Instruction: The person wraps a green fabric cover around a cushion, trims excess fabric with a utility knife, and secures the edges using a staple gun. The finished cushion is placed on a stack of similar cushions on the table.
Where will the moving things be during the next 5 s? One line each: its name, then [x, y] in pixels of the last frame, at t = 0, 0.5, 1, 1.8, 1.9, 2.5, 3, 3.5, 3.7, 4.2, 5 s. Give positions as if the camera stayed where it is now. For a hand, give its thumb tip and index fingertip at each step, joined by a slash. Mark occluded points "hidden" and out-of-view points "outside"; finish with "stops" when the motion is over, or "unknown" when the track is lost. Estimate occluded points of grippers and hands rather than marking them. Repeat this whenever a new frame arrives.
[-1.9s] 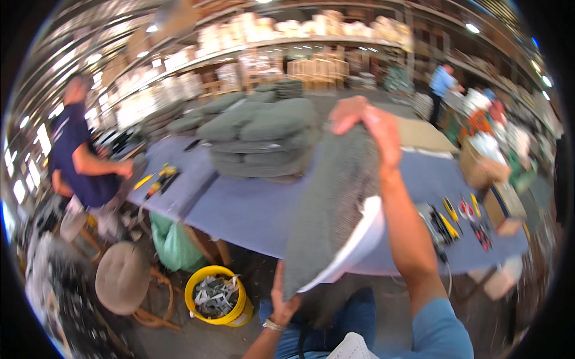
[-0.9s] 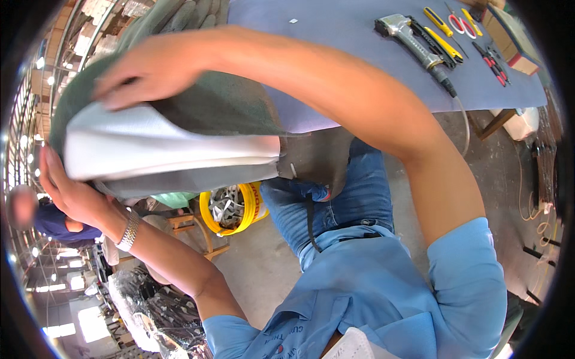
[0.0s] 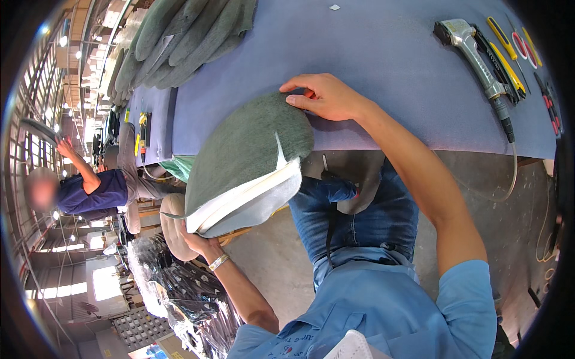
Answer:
green fabric-covered cushion: [247, 166] [260, 163] [267, 166] [297, 145] [292, 149] [257, 161] [203, 128] [199, 136] [203, 133] [214, 130] [198, 143]
left hand: [182, 221]/[187, 213] [201, 226]/[206, 219] [215, 226]/[220, 218] [241, 196]/[261, 186] [240, 196]/[261, 184] [227, 194]/[241, 171] [206, 208]/[215, 191] [213, 187]/[189, 181] [212, 188]/[189, 182] [210, 181]/[186, 173] [166, 181]/[139, 165]
right hand: [287, 101]/[283, 91] [295, 99]/[289, 89] [278, 88]/[283, 83] [286, 49]/[293, 40] [282, 71]/[279, 50] [259, 221]/[226, 188] [177, 156]/[191, 143] [186, 157]/[176, 145] [199, 172]/[192, 157] [223, 190]/[216, 190] [244, 93]/[244, 91]

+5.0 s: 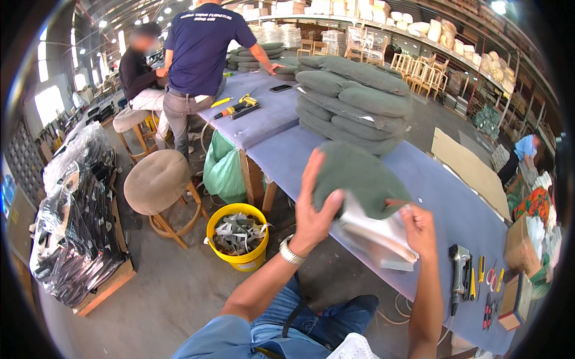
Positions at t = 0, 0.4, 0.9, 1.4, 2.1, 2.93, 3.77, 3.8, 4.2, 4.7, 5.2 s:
green fabric-covered cushion: [364, 202] [447, 190] [420, 170] [419, 180] [417, 183] [422, 181] [419, 173] stops
yellow utility knife: [473, 283] [473, 283] [473, 283] [473, 283] [479, 259] [496, 234] [437, 223] [437, 224] [440, 216] [450, 206] [443, 207]
left hand: [342, 195]/[326, 161] [468, 123]/[478, 126] [424, 91]/[430, 75] [439, 133]/[424, 73] [419, 155]/[437, 129] [414, 144]/[419, 137] [408, 157]/[413, 150] [408, 158]/[413, 151] [413, 151]/[416, 145] stops
right hand: [396, 210]/[389, 207] [459, 193]/[449, 194] [471, 272]/[475, 268] [481, 279]/[483, 281] [495, 234]/[494, 223] [500, 242]/[500, 175] [429, 190]/[447, 168] [430, 191]/[446, 169] [430, 184]/[447, 162] [437, 177]/[455, 151] [431, 175]/[454, 152]

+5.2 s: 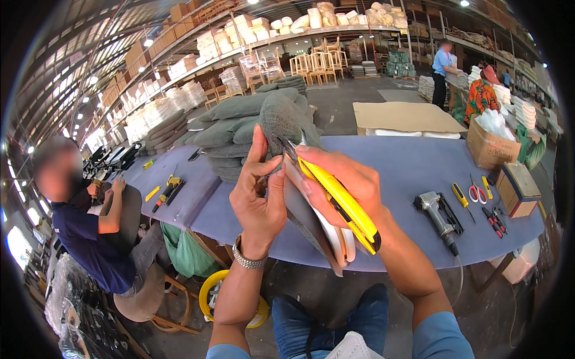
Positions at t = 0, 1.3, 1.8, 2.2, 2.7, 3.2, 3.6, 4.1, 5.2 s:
yellow utility knife: [337, 199] [351, 192] [347, 196] [342, 204] [354, 205] [348, 199] [344, 200] [341, 206] [344, 202]
left hand: [280, 168]/[280, 161] [295, 164]/[295, 157] [290, 168]/[290, 159] [279, 166]/[277, 160] [280, 168]/[275, 163] [281, 170]/[278, 162] [285, 165]/[274, 158] [282, 162]/[272, 166] [289, 162]/[280, 163]
right hand: [306, 180]/[301, 150] [323, 174]/[319, 142] [321, 177]/[317, 150] [317, 187]/[312, 158] [321, 186]/[315, 155] [317, 180]/[307, 149] [316, 180]/[309, 151] [313, 182]/[302, 155] [318, 180]/[315, 150]

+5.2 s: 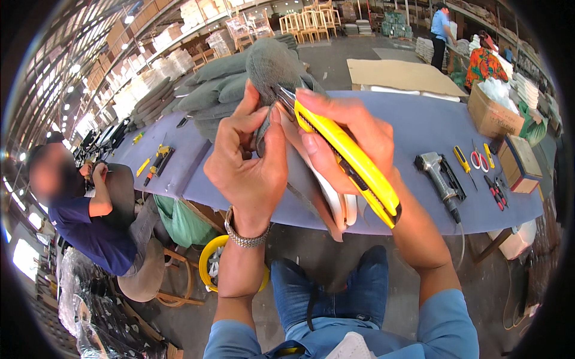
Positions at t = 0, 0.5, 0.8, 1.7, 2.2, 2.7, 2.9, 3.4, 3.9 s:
green fabric-covered cushion: [295, 135] [288, 140] [291, 139] [301, 137] [271, 164] [267, 181] [271, 181] [275, 192] [291, 205]
yellow utility knife: [344, 158] [338, 173] [340, 182] [385, 144] [457, 156] [456, 164] stops
left hand: [274, 113]/[263, 114] [264, 122]/[249, 121] [259, 124]/[244, 124] [226, 96]/[244, 92] [160, 130]/[195, 129] [199, 227]/[226, 219] [221, 222]/[242, 213] [246, 241]/[244, 226] [283, 258]/[258, 241]
right hand: [309, 133]/[304, 96] [302, 147]/[293, 112] [303, 157]/[294, 123] [350, 117]/[356, 84] [451, 155]/[450, 141] [411, 118]/[405, 104] [296, 186]/[287, 173] [270, 230]/[266, 219] [287, 266]/[284, 257]

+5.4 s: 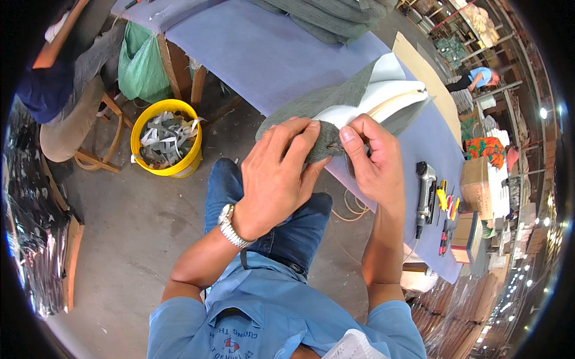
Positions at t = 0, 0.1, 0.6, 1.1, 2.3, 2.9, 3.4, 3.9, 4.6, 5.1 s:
green fabric-covered cushion: [349, 108] [356, 105] [377, 93] [373, 94] [359, 135] [362, 133] [358, 127] [368, 121] [367, 129] [370, 122]
silver pneumatic staple gun: [425, 193] [425, 193] [425, 193] [425, 193] [429, 212] [363, 226] [341, 225] [342, 202] [355, 212] [415, 191]
left hand: [323, 161]/[318, 126] [321, 157]/[318, 121] [300, 145]/[316, 106] [286, 144]/[305, 106] [301, 175]/[324, 151] [296, 178]/[323, 155] [289, 179]/[314, 152] [282, 170]/[311, 136] [291, 176]/[310, 139] [295, 153]/[308, 118]
right hand: [342, 130]/[348, 142] [340, 127]/[345, 138] [330, 127]/[335, 129] [320, 131]/[330, 132] [420, 224]/[425, 207] [345, 244]/[350, 207] [327, 242]/[339, 198] [323, 227]/[338, 189] [343, 235]/[356, 202] [412, 186]/[423, 172]

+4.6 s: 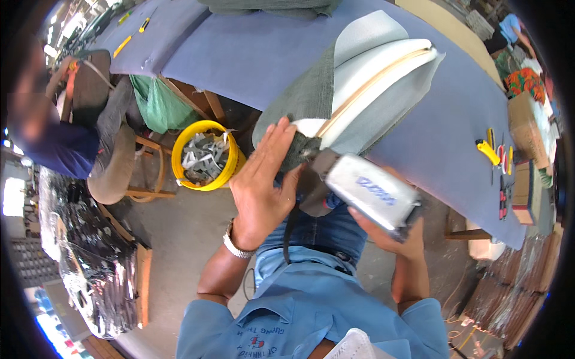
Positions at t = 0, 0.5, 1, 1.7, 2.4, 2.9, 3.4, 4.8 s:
green fabric-covered cushion: [355, 94] [351, 86] [383, 70] [434, 11] [437, 17] [445, 14] [438, 4] [474, 46]
yellow utility knife: [488, 152] [488, 152] [488, 152] [478, 147] [503, 115] [506, 28] outside hidden
silver pneumatic staple gun: [368, 190] [455, 147] [509, 169] stops
left hand: [293, 167]/[291, 127] [288, 145]/[281, 108] [218, 54]/outside unknown
right hand: [358, 220]/[367, 179] [451, 141]/[459, 122] [429, 61]/[422, 29] [481, 152]/[489, 147] [500, 134]/[508, 100] [484, 46]/[489, 31] [470, 25]/[480, 13] outside

